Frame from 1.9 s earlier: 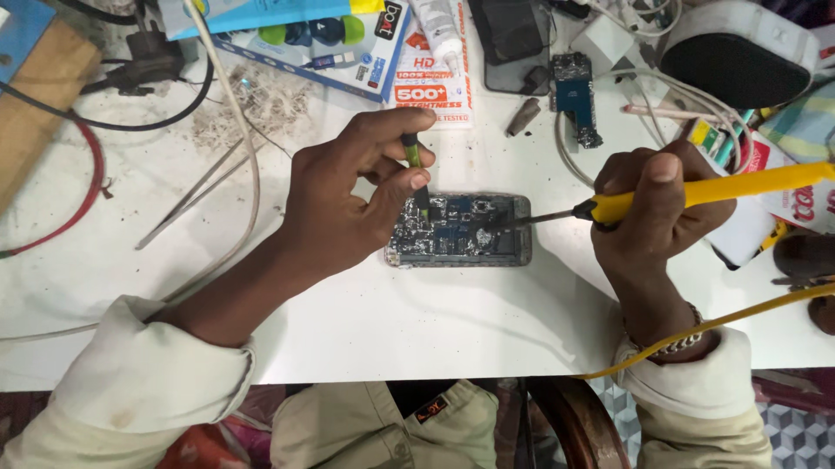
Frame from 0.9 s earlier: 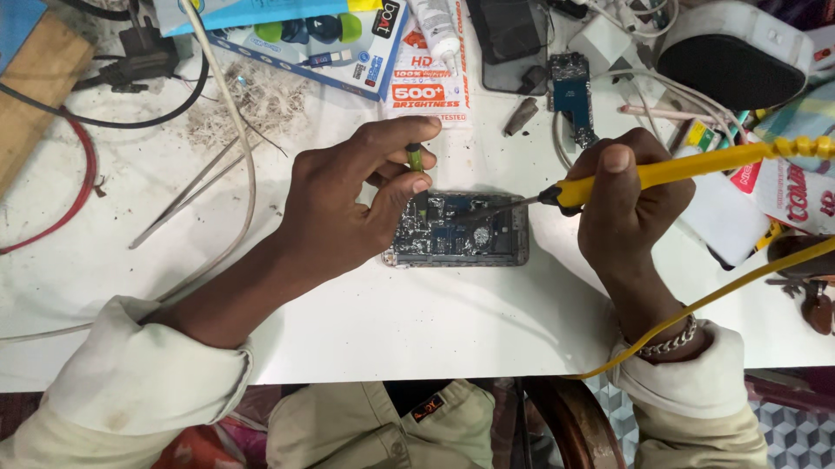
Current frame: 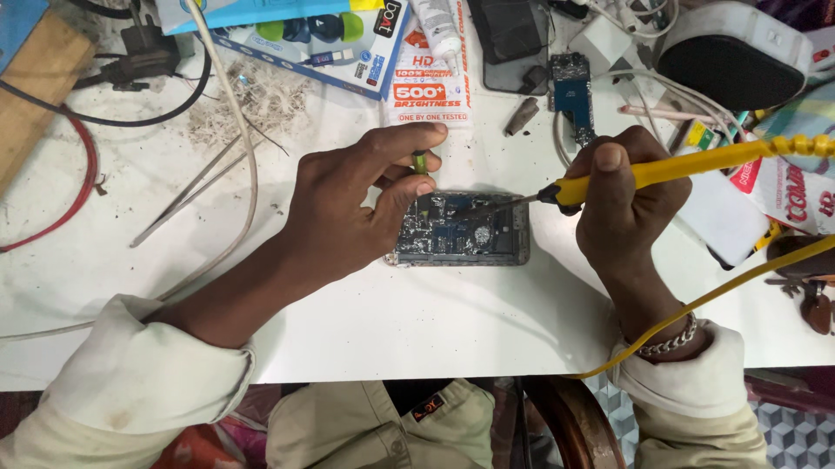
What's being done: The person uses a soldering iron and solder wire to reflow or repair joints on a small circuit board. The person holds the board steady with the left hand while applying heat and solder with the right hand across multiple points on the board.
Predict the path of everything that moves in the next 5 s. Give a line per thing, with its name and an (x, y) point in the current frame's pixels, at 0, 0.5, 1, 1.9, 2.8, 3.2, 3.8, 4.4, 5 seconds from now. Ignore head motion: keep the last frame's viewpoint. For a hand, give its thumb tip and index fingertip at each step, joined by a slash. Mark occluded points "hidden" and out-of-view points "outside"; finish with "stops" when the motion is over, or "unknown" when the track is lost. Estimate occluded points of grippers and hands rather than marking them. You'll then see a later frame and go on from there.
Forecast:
yellow soldering iron: (646, 173) (642, 174) (687, 165) (693, 160) (685, 170) (686, 167) (687, 171) (683, 176) (700, 173)
left hand: (429, 177)/(437, 132) (430, 178)/(437, 135) (435, 180)/(439, 140) (439, 190)/(440, 158) (424, 179)/(443, 163) (422, 185)/(438, 169) (426, 193)/(434, 178) (422, 189)/(426, 178) (423, 186)/(428, 175)
right hand: (612, 149)/(586, 179) (609, 150)/(588, 181) (672, 131)/(633, 166) (669, 126)/(627, 170) (658, 133)/(626, 177) (655, 133)/(630, 182) (660, 136)/(632, 181) (660, 146)/(622, 178) (678, 148)/(626, 176)

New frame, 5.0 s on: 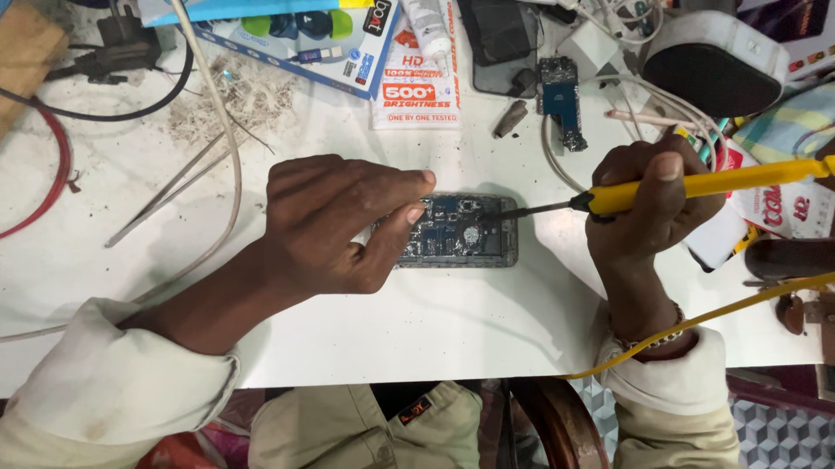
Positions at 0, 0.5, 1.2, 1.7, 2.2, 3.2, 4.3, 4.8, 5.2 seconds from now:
small green and black screwdriver: hidden hidden hidden (407, 208) (409, 203) (413, 192) (417, 199) stops
left hand: (412, 198)/(418, 187) (414, 200)/(423, 185) (395, 215)/(430, 194) (371, 206)/(422, 176) (377, 191)/(435, 174) (369, 190)/(431, 143) (421, 210)/(440, 159) (378, 208)/(435, 142) (382, 195)/(427, 153)
right hand: (668, 161)/(615, 186) (661, 165)/(610, 189) (666, 168)/(614, 188) (674, 170)/(616, 185) (673, 174)/(615, 188) (666, 171)/(608, 187) (676, 180)/(611, 180) stops

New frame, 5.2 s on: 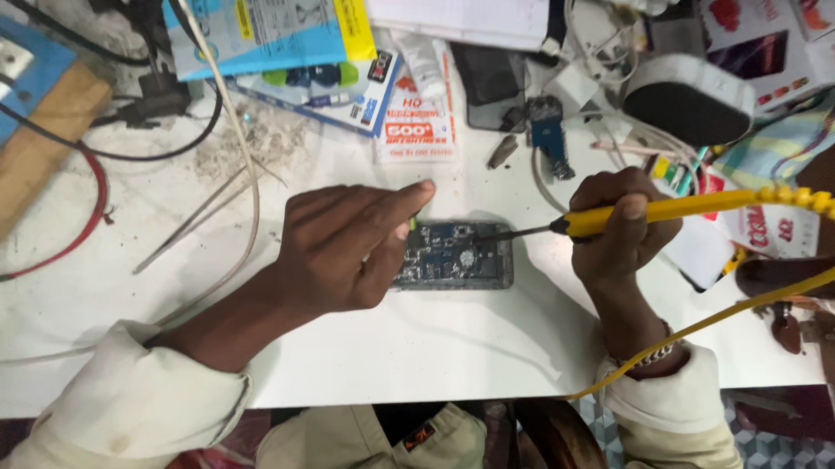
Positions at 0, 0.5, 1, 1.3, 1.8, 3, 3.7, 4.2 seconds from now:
left hand: (387, 222)/(425, 186) (407, 221)/(421, 191) (417, 229)/(420, 206) (417, 228)/(422, 203) (416, 225)/(419, 201) (412, 221)/(415, 199) (412, 224)/(415, 195) (408, 218)/(413, 193)

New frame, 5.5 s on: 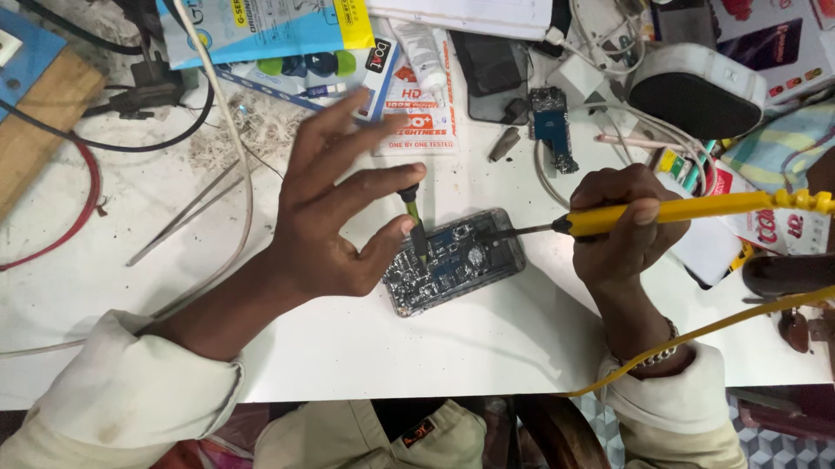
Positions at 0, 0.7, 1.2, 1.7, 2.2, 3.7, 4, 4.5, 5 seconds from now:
yellow soldering iron: (667, 211) (667, 206) (656, 217) (656, 214) (659, 213) (652, 230) (651, 235) (650, 246) (644, 258)
small green and black screwdriver: (415, 221) (421, 214) (384, 197) (392, 195) (386, 179) (390, 177) (377, 167) (384, 175) (398, 215)
opened phone with exposed circuit board: (454, 262) (454, 255) (454, 255) (454, 255) (454, 255) (443, 247) stops
left hand: (408, 215)/(417, 177) (424, 221)/(427, 178) (384, 200)/(414, 168) (401, 203)/(391, 181) (400, 194)/(376, 176) (404, 190)/(377, 176) (395, 182)/(362, 167) (400, 188)/(369, 175) (397, 196)/(381, 213)
right hand: (654, 208)/(596, 196) (646, 191)/(595, 204) (628, 188)/(590, 207) (631, 188)/(595, 204) (637, 186)/(596, 208) (622, 194)/(595, 214) (623, 201)/(597, 219) (616, 203)/(605, 234) (610, 214)/(601, 239)

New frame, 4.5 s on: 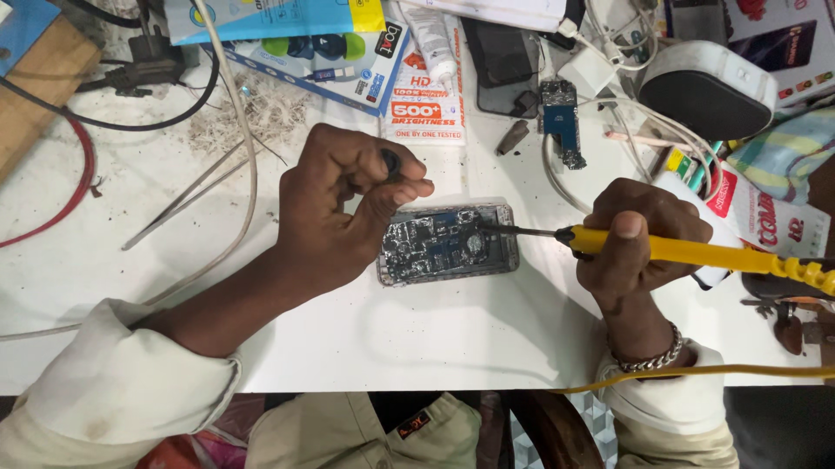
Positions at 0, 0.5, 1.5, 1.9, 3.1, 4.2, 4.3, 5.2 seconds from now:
yellow soldering iron: (659, 248) (653, 260) (660, 262) (658, 245) (669, 247) (714, 176) (718, 177) (703, 180)
small green and black screwdriver: (389, 167) (403, 209) (405, 200) (401, 191) (426, 196) (427, 198) (426, 199) (414, 204)
left hand: (404, 182)/(373, 167) (402, 190)/(386, 206) (415, 196)/(406, 171) (412, 194)/(405, 167) (442, 214)/(441, 170) (435, 221)/(440, 168) (435, 222)/(440, 170) (423, 214)/(399, 179)
right hand: (627, 203)/(612, 234) (621, 214)/(608, 239) (635, 228)/(609, 235) (636, 219)/(604, 225) (654, 234)/(605, 216) (722, 195)/(630, 190) (727, 192)/(631, 187) (716, 185)/(626, 180)

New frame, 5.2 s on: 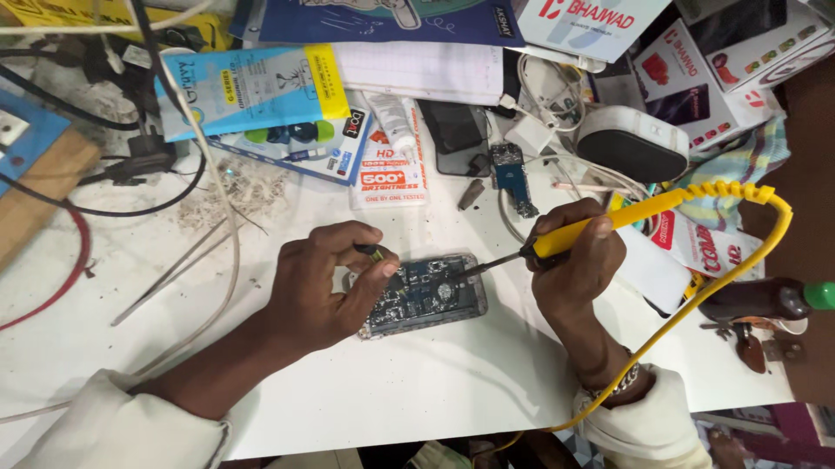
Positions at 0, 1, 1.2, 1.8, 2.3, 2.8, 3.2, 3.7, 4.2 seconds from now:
yellow soldering iron: (611, 220) (593, 221) (600, 221) (593, 219) (592, 221) (597, 228) (602, 232) stops
left hand: (390, 266)/(367, 239) (392, 264)/(371, 252) (391, 261)/(372, 247) (386, 250)/(367, 219) (399, 271)/(388, 226) (392, 255)/(383, 219) (392, 255)/(385, 221) (394, 259)/(388, 224) (398, 264)/(384, 230)
right hand: (617, 224)/(557, 224) (590, 222)/(539, 225) (601, 224)/(543, 223) (584, 222)/(536, 219) (581, 220)/(540, 222) (589, 225)/(541, 226) stops

